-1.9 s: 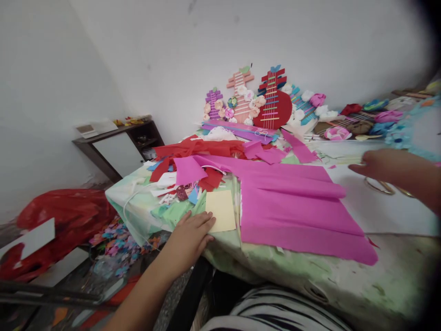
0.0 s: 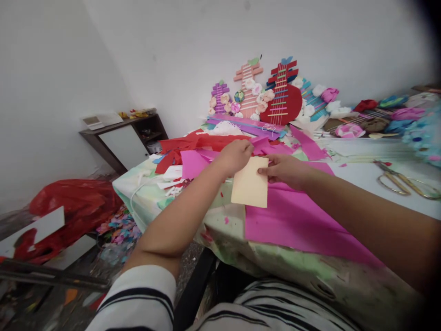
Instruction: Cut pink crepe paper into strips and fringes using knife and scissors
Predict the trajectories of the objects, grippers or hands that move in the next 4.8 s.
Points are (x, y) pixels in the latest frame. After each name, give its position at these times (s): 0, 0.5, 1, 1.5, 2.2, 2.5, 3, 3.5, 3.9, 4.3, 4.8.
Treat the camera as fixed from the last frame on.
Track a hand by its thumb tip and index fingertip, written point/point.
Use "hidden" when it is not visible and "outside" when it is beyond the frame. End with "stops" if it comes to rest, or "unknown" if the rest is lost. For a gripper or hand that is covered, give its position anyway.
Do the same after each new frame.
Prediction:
pale yellow card template: (250, 182) (263, 197) (263, 199) (263, 200) (265, 201) stops
left hand: (253, 153)/(251, 162) (262, 229)/(252, 227) (264, 233)/(254, 230) (262, 234)/(255, 231) (262, 235)/(256, 232) (261, 236)/(257, 230) (261, 237)/(257, 231) (264, 240)/(260, 221) (262, 240)/(259, 224) (261, 243)/(259, 231) (261, 243)/(259, 231)
right hand: (258, 173)/(255, 166) (265, 187)/(263, 177) (258, 189)/(254, 176) (252, 205)/(252, 190) (256, 183)/(257, 182) (256, 182)/(257, 183) (254, 183)/(255, 180) (254, 183)/(257, 183) (257, 210)/(252, 197) (256, 211)/(253, 198) unknown

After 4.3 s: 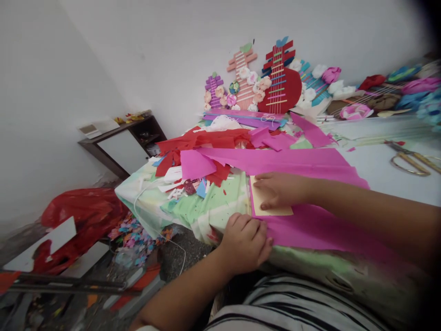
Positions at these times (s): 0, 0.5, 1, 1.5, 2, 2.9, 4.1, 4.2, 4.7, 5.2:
green utility knife: hidden hidden hidden hidden hidden hidden outside outside (362, 126) (272, 142)
left hand: (270, 240)/(267, 228) (269, 240)/(267, 228) (269, 241)/(267, 227) (268, 240)/(266, 226) (269, 240)/(267, 225) (275, 228)/(268, 224) (284, 200)/(277, 203) (283, 200)/(277, 202) (280, 200)/(277, 194) (274, 210)/(275, 204)

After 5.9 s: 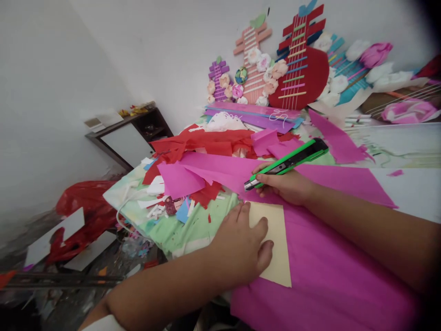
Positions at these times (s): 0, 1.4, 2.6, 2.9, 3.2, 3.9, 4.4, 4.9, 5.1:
green utility knife: (286, 163) (283, 169) (288, 170) (286, 170) (289, 169) stops
left hand: (269, 244)/(264, 221) (270, 246)/(261, 220) (269, 246)/(259, 220) (270, 246)/(258, 216) stops
right hand: (255, 176)/(253, 175) (251, 191)/(248, 192) (253, 192)/(250, 195) (253, 193)/(251, 195) (253, 191)/(252, 193) (255, 191)/(255, 191) (256, 193)/(255, 193) (255, 198)/(253, 197) (256, 198)/(254, 197)

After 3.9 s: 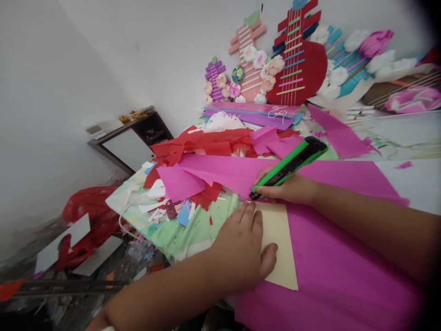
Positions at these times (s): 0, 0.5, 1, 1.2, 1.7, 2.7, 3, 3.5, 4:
left hand: (274, 247)/(258, 214) (274, 247)/(259, 213) (274, 246)/(259, 212) (274, 246)/(259, 213) (274, 247)/(260, 214) (273, 247)/(260, 215) (273, 247)/(260, 214) (275, 247)/(267, 211) (276, 248)/(270, 214)
right hand: (255, 191)/(255, 191) (257, 193)/(256, 193) (256, 198)/(254, 197) (257, 198)/(255, 197) (259, 198)/(258, 197) (261, 197)/(260, 197) (262, 197)/(261, 196) (264, 194)/(265, 193) (265, 197)/(265, 195)

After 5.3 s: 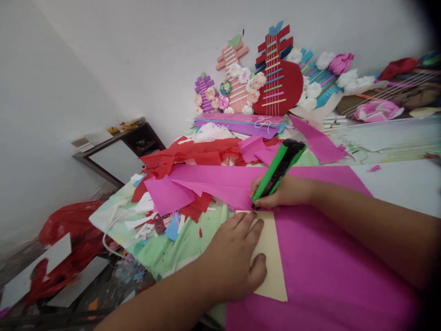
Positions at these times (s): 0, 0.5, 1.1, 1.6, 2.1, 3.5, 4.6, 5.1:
green utility knife: (277, 171) (279, 171) (278, 171) (277, 171) (280, 171) (281, 172) (283, 161) (297, 170)
right hand: (258, 206)/(259, 205) (259, 207)/(260, 205) (260, 207)/(261, 205) (261, 206)/(262, 204) (263, 205)/(264, 203) (266, 207)/(266, 206) (256, 195)/(257, 195) (266, 202)/(265, 201)

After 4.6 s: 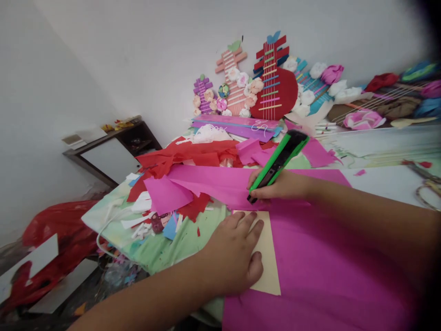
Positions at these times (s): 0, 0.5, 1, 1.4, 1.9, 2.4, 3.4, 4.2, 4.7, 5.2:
green utility knife: (278, 164) (290, 172) (290, 175) (295, 170) (296, 170) (294, 173) (291, 173) (304, 169) (295, 176) (294, 173)
left hand: (261, 257)/(262, 225) (262, 258)/(262, 225) (266, 260)/(263, 224) (266, 259)/(262, 224) (265, 258)/(265, 222) (266, 258)/(266, 223) (266, 258)/(265, 222) (268, 252)/(271, 222) stops
right hand: (252, 195)/(252, 195) (261, 202)/(260, 201) (261, 205)/(261, 204) (265, 203)/(265, 201) (265, 201)/(265, 201) (265, 204)/(266, 205) (266, 202)/(266, 203) (265, 201)/(276, 203) (261, 205)/(276, 208) (261, 204)/(274, 205)

